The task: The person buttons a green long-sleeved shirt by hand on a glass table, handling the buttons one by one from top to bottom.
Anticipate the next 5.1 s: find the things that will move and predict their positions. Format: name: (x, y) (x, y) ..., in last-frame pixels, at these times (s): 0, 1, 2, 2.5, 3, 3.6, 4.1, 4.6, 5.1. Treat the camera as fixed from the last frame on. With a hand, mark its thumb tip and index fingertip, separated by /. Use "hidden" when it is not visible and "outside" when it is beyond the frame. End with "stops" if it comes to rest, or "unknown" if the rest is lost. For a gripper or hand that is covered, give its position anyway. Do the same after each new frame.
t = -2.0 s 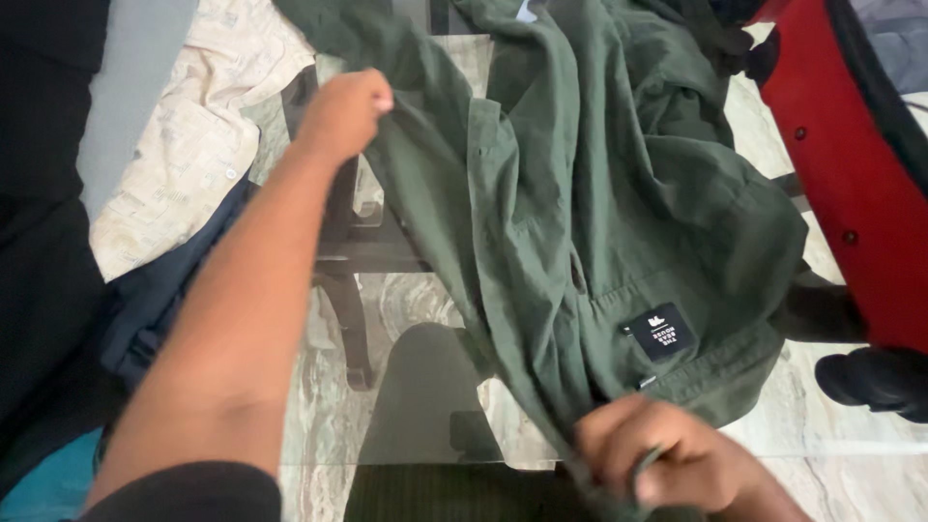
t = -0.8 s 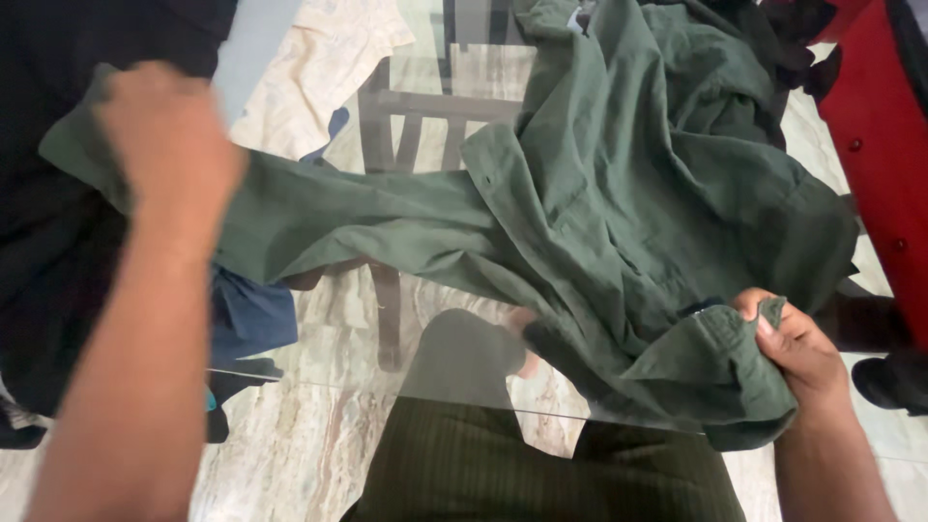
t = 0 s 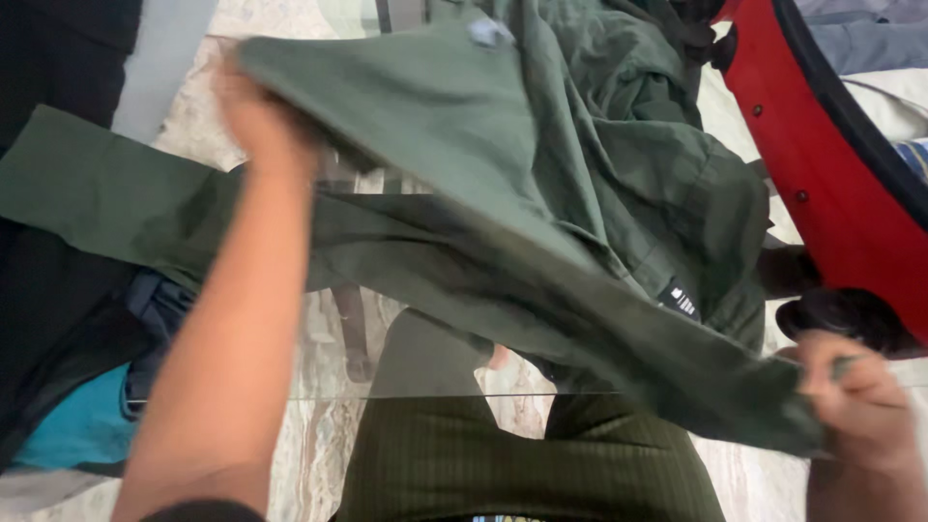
green long-sleeved shirt: (536, 203) (491, 217) (492, 253) (477, 258) (472, 245) (470, 243) (469, 250) (453, 256) (462, 244)
left hand: (282, 73)/(291, 61) (361, 118)/(349, 69) (356, 140)/(353, 93) (365, 134)/(356, 122) (312, 171)/(304, 173) (470, 70)/(467, 62) (425, 72)/(423, 57) (267, 92)/(252, 66) (291, 154)/(281, 125)
right hand: (813, 396)/(795, 387) (677, 396)/(662, 298) (667, 251)/(687, 201) (629, 276)/(657, 278) (646, 161)/(664, 137) (597, 212)/(583, 178) (627, 187)/(631, 153) (663, 76)/(699, 40) (693, 128)/(755, 50)

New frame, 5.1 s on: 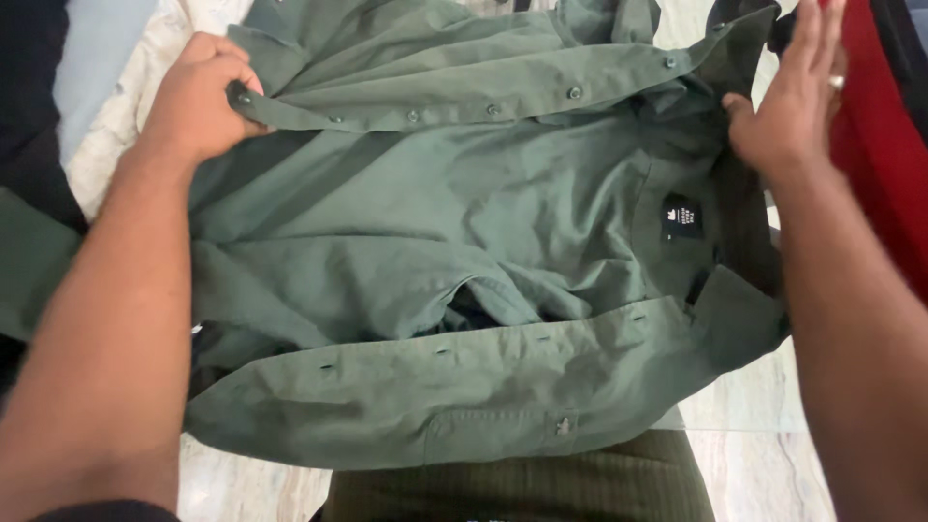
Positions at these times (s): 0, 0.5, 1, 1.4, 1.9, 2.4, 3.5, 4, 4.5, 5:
green long-sleeved shirt: (457, 232) (463, 225) (456, 235) (450, 241) (453, 239) (445, 238) (444, 236) (440, 237) (436, 250) (452, 235)
left hand: (265, 125)/(252, 91) (202, 75)/(208, 45) (152, 160)/(179, 157) (260, 253)/(249, 223) (326, 400)/(330, 339) (346, 370)/(339, 360) (398, 444)/(378, 435) (279, 465)/(282, 442) (133, 136)/(116, 112) (429, 209)/(433, 160)
right hand: (731, 103)/(818, 8) (789, 34)/(783, 29) (770, 255)/(752, 240) (760, 314)/(769, 302) (811, 319)/(813, 325) (797, 303)/(801, 308) (854, 324)/(862, 331) (856, 345)/(861, 352) (815, 362)/(823, 376) (800, 330)/(809, 326)

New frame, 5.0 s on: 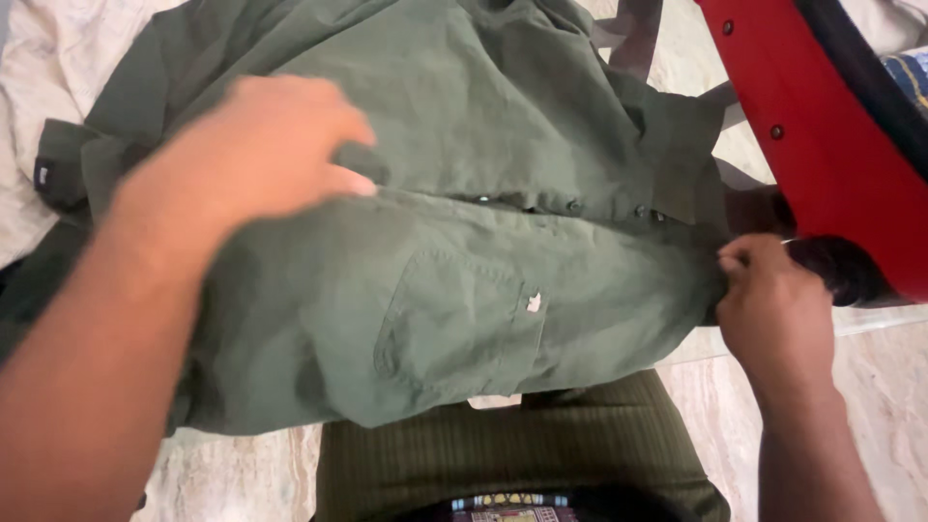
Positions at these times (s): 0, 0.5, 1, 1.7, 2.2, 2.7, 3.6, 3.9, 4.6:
green long-sleeved shirt: (399, 218) (394, 195) (396, 198) (382, 187) (385, 190) (386, 190) (383, 198) (378, 186) (382, 189)
left hand: (364, 191)/(361, 141) (576, 229)/(545, 204) (561, 240)/(554, 201) (607, 201)/(595, 197) (598, 199)/(620, 183) (623, 207)/(625, 180) (603, 204)/(627, 191) (618, 184)/(617, 173) (617, 182)/(616, 175)
right hand: (733, 255)/(740, 250) (710, 235)/(730, 198) (690, 216)/(714, 187) (668, 180)/(663, 158) (671, 183)/(658, 165) (645, 181)/(660, 184) (647, 170)/(650, 167) (659, 160)/(667, 121) (662, 159)/(665, 135)

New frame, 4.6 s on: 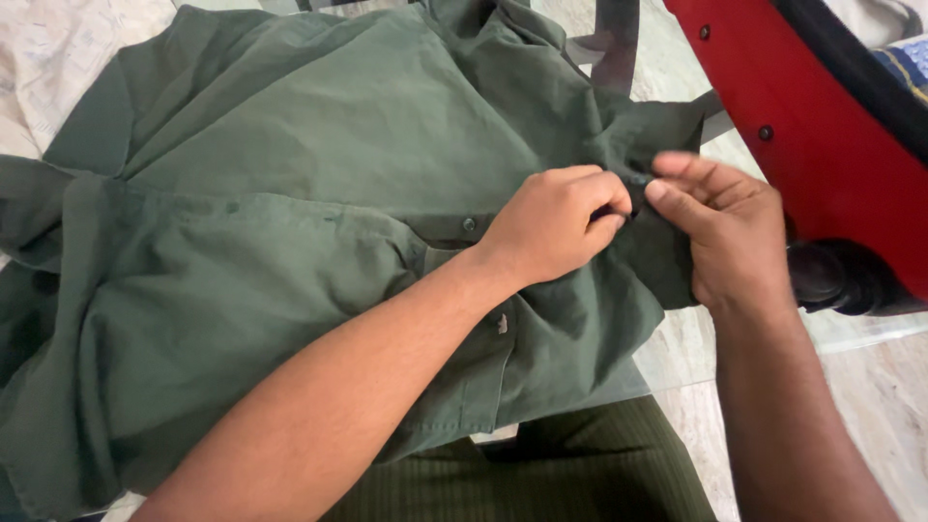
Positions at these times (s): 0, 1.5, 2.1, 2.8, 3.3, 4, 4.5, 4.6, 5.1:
left hand: (617, 216)/(615, 209) (627, 210)/(615, 196) (628, 212)/(619, 203) (628, 221)/(625, 207) (624, 215)/(618, 197) (539, 263)/(546, 237) (535, 265)/(535, 243) (557, 260)/(549, 238) (553, 250)/(549, 246)
right hand: (660, 189)/(660, 163) (649, 201)/(636, 202) (646, 211)/(639, 207) (643, 207)/(641, 211) (648, 197)/(641, 208) (606, 236)/(599, 199) (582, 262)/(585, 233) (585, 255)/(587, 234) (581, 244)/(573, 223)

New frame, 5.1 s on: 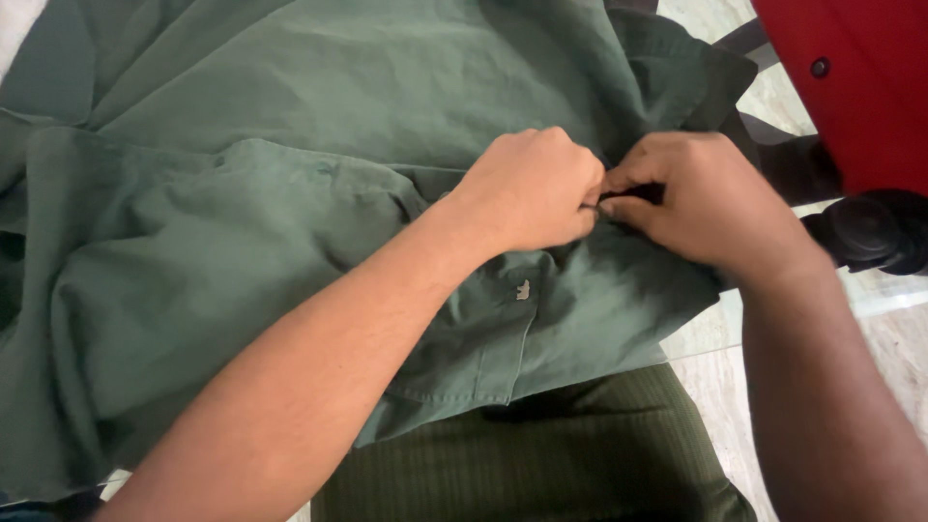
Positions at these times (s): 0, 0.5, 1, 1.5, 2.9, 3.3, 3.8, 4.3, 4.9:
left hand: (581, 212)/(576, 208) (604, 175)/(598, 172) (611, 176)/(592, 173) (598, 174)/(591, 166) (595, 172)/(597, 151) (598, 153)/(591, 152) (599, 155)/(607, 152) (601, 153)/(584, 148) (520, 248)/(511, 232)
right hand: (611, 205)/(604, 182) (627, 177)/(622, 177) (628, 167)/(620, 170) (615, 182)/(611, 174) (619, 154)/(619, 163) (617, 136)/(620, 149) (614, 137)/(598, 160) (622, 130)/(625, 138) (630, 248)/(652, 187)

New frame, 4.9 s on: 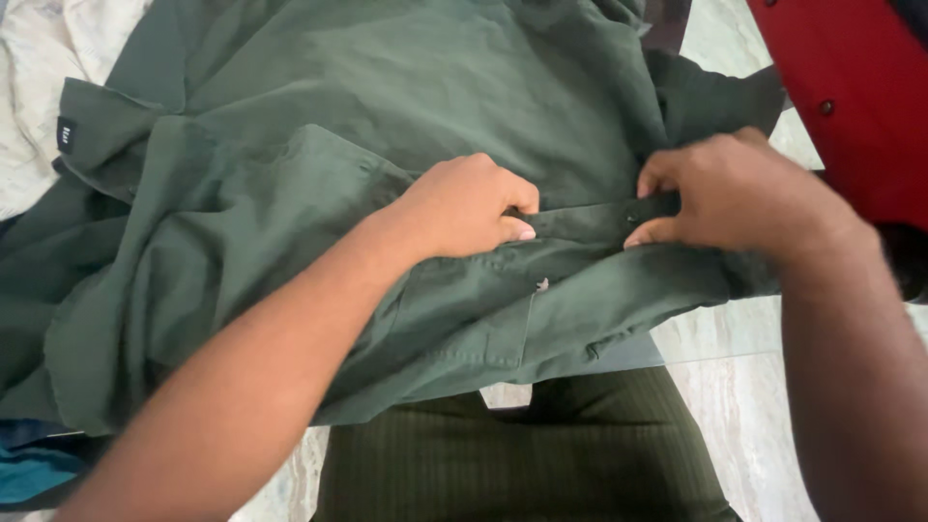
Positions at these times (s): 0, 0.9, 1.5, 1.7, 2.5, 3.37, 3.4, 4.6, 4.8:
green long-sleeved shirt: (406, 188) (385, 197) (387, 190) stops
left hand: (526, 237)/(518, 223) (506, 272)/(522, 272) (502, 275)/(522, 269) (482, 316)/(504, 284) (488, 223)/(483, 220) (497, 179)/(495, 173) stops
right hand: (627, 242)/(648, 187) (548, 238)/(535, 218) (523, 207)/(507, 177) (500, 201)/(502, 178) (516, 189)/(507, 180) (520, 176)/(510, 180) (519, 176)/(510, 181) (523, 194)/(523, 176) (521, 194)/(516, 177)

